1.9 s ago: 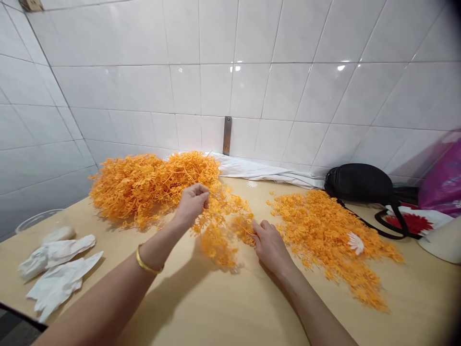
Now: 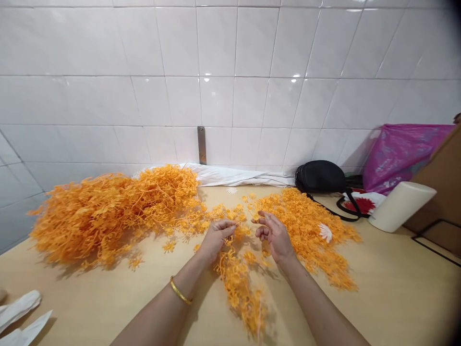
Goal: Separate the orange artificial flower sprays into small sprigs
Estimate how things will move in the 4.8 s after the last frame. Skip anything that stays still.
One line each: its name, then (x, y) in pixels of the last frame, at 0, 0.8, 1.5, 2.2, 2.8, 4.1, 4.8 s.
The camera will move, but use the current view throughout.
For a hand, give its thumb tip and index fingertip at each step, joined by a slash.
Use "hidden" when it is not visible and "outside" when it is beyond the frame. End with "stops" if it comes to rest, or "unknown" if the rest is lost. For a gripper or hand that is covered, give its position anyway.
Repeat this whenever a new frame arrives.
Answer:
orange artificial flower spray: (239, 279) (252, 292) (243, 307) (239, 307) (232, 303) (236, 315) (238, 314)
left hand: (238, 227)/(239, 227) (245, 235)/(248, 238) (238, 224)/(232, 224) (241, 234)/(238, 232) (237, 226)/(236, 233) (253, 237)/(250, 243) (256, 237)/(247, 244)
right hand: (265, 215)/(259, 214) (269, 212)/(263, 216) (250, 225)/(246, 225) (242, 232)/(242, 228) (239, 231)/(234, 233) (270, 208)/(271, 218) (269, 208)/(271, 219)

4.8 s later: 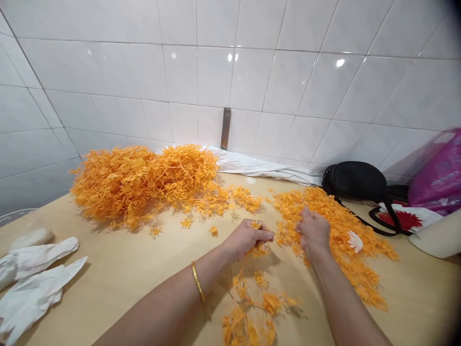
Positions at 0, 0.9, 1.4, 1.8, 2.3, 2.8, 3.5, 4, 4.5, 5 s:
orange artificial flower spray: (252, 303) (247, 308) (235, 330) (228, 328) (233, 291) (237, 284) (237, 302) (236, 306) (241, 299) (242, 301)
left hand: (279, 232)/(268, 237) (266, 239)/(263, 239) (267, 234)/(262, 235) (252, 219)/(249, 222) (251, 221)/(245, 222) (243, 209)/(239, 211) (263, 224)/(258, 235) (250, 211)/(249, 219) (254, 214)/(255, 220) (263, 223)/(259, 231)
right hand: (295, 205)/(295, 217) (262, 224)/(262, 228) (300, 212)/(300, 212) (255, 264)/(249, 263) (281, 225)/(283, 219) (255, 201)/(249, 201) (262, 222)/(263, 230) (284, 217)/(280, 217) (257, 225)/(255, 227) (264, 219)/(265, 232)

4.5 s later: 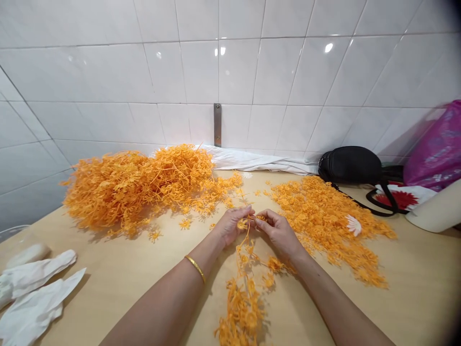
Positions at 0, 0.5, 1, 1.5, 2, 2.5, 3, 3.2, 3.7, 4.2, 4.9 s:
orange artificial flower spray: (245, 293) (246, 295) (246, 289) (264, 295) (274, 286) (277, 294) (272, 286) (268, 280) (268, 273) (272, 271) (279, 274)
left hand: (251, 208)/(253, 213) (261, 216)/(258, 224) (252, 207)/(253, 214) (250, 209)/(254, 213) (256, 211)/(257, 213) (258, 213)/(253, 213) (250, 209)/(249, 211) (246, 207)/(246, 209) (256, 209)/(256, 214) (255, 214)/(262, 218) (262, 219)/(261, 218)
right hand: (256, 219)/(254, 221) (262, 212)/(264, 225) (282, 203)/(281, 201) (250, 223)/(246, 215) (259, 212)/(256, 221) (261, 213)/(260, 222) (295, 201)/(299, 197) (281, 208)/(281, 210) (259, 219)/(265, 229) (268, 212)/(267, 211) (264, 212)/(261, 214)

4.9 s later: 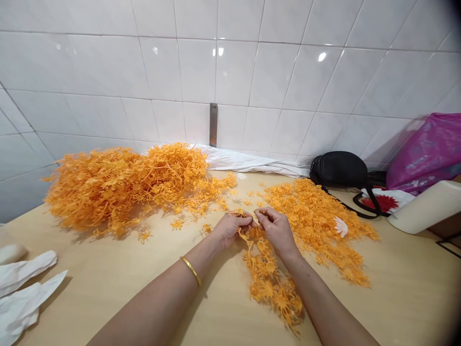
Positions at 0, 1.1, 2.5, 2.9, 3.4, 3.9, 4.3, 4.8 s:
orange artificial flower spray: (269, 275) (272, 292) (266, 260) (263, 257) (264, 262) (260, 261) (260, 260) (268, 270)
left hand: (254, 220)/(253, 219) (261, 221)/(258, 227) (241, 207)/(245, 209) (229, 195)/(244, 210) (244, 212)/(246, 208) (241, 212)/(236, 214) (238, 208)/(237, 211) (248, 213)/(244, 217)

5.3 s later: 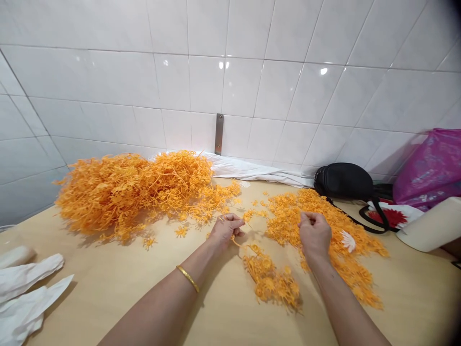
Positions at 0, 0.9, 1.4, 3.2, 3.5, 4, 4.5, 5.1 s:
orange artificial flower spray: (271, 277) (275, 271) (271, 258) (276, 274) (266, 260) (265, 268) (272, 262) (266, 259)
left hand: (251, 222)/(244, 227) (249, 219)/(243, 228) (247, 217)/(240, 226) (260, 231)/(258, 236) (247, 220)/(246, 219) (253, 223)/(245, 226) (248, 217)/(245, 223) (230, 199)/(235, 212)
right hand: (294, 214)/(293, 216) (275, 213)/(278, 221) (281, 216)/(282, 209) (285, 212)/(286, 219) (265, 226)/(266, 219) (251, 228)/(252, 224) (289, 216)/(294, 211) (266, 225)/(274, 233)

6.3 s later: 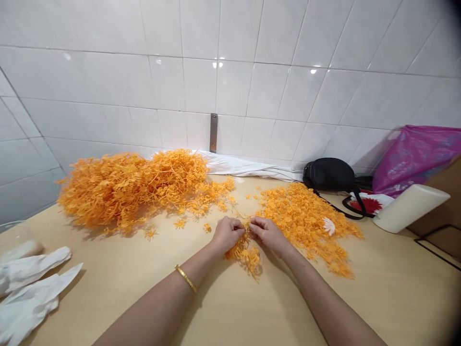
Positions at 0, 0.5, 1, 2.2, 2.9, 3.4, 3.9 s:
orange artificial flower spray: (243, 252) (245, 238) (246, 239) (249, 248) (248, 250) (255, 248) (246, 234)
left hand: (242, 230)/(243, 236) (233, 216)/(237, 220) (232, 214)/(232, 223) (235, 226)/(237, 232) (240, 226)/(237, 234) (241, 228)/(240, 235) (232, 220)/(232, 226)
right hand: (247, 224)/(250, 231) (265, 221)/(263, 226) (261, 229)/(258, 234) (269, 219)/(265, 218) (241, 219)/(243, 225) (269, 206)/(269, 205) unknown

